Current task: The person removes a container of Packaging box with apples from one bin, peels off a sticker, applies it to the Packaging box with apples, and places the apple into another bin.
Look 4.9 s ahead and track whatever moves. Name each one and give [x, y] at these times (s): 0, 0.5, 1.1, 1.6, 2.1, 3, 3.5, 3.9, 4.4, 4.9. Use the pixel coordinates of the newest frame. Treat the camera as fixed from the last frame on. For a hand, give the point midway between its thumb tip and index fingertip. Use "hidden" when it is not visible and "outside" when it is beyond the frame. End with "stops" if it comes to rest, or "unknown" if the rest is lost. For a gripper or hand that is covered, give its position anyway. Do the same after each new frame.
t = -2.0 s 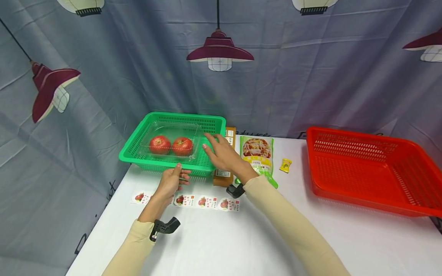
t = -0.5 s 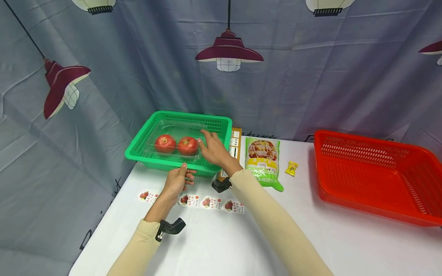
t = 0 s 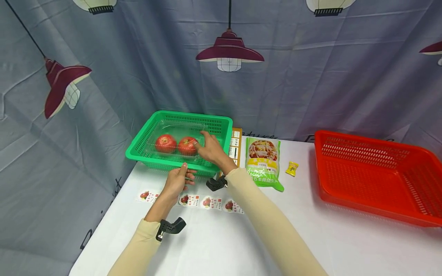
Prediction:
right hand: [201, 136] [201, 138] [199, 140] [199, 140] [198, 141] [198, 140] [197, 138] [199, 136] [207, 136] [215, 135]

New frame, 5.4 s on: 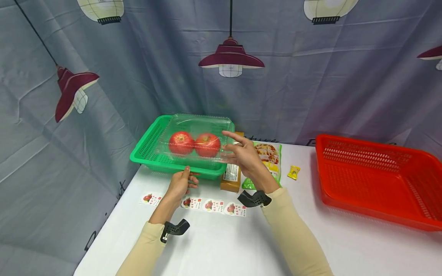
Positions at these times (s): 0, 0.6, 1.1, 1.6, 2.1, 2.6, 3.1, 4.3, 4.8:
clear plastic box with two apples: [195, 140] [209, 142] [219, 147] [232, 154] [242, 166] [247, 179] [258, 194] [264, 226] [263, 226]
right hand: [228, 139] [245, 143] [258, 148] [273, 156] [285, 170] [294, 185] [306, 203] [310, 237] [309, 237]

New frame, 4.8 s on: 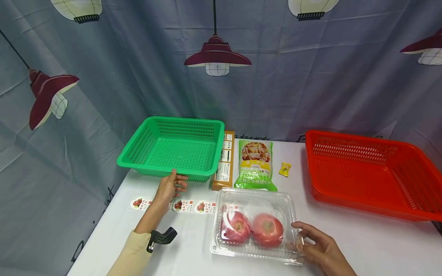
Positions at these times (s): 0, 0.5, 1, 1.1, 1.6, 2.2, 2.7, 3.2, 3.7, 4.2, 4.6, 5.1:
white strip of fruit stickers: [182, 205] [182, 205] [183, 206] [183, 206] [179, 204] [178, 194] [187, 184] [197, 186] [206, 190] [218, 198] [228, 204] [237, 216]
fruit label sticker: [141, 204] [141, 203] [141, 203] [141, 203] [139, 200] [141, 181] [167, 170] [183, 172] [199, 179] [216, 192] [230, 203] [239, 213]
left hand: [185, 175] [156, 192] [142, 199] [141, 200] [139, 201] [139, 182] [163, 170] [180, 171] [195, 179] [214, 192] [229, 204] [238, 214]
right hand: [299, 235] [299, 236] [299, 236] [299, 235] [299, 234] [299, 235] [299, 236] [300, 237] [299, 225] [288, 219] [269, 221] [257, 215]

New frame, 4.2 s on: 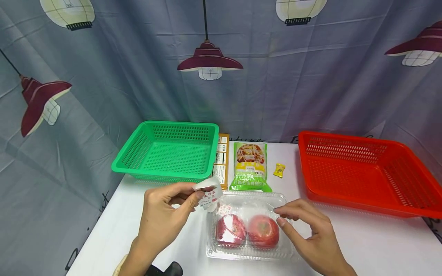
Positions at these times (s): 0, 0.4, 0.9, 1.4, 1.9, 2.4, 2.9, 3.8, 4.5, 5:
white strip of fruit stickers: [211, 199] [222, 205] [230, 216] [232, 211] [229, 222] [222, 205] [192, 192] [174, 198] [175, 211] [176, 209]
fruit label sticker: [209, 192] [223, 203] [232, 213] [234, 213] [234, 211] [234, 221] [236, 224] [247, 218] [250, 217] [251, 216]
left hand: [208, 193] [222, 205] [232, 214] [235, 218] [230, 216] [218, 204] [182, 190] [144, 194] [132, 207] [138, 206]
right hand: [281, 218] [262, 220] [250, 214] [248, 216] [247, 220] [249, 222] [251, 219] [259, 210] [259, 213] [258, 214]

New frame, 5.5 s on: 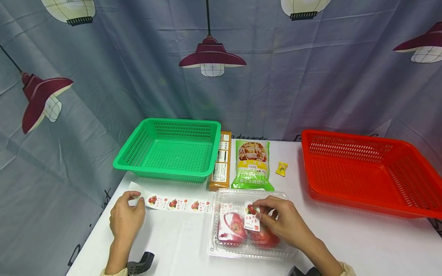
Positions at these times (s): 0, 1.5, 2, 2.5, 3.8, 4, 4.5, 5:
left hand: [142, 198] [223, 212] [227, 215] stops
right hand: [258, 214] [258, 216] [256, 215] [254, 212] [253, 223] [254, 228] [259, 231] [263, 220]

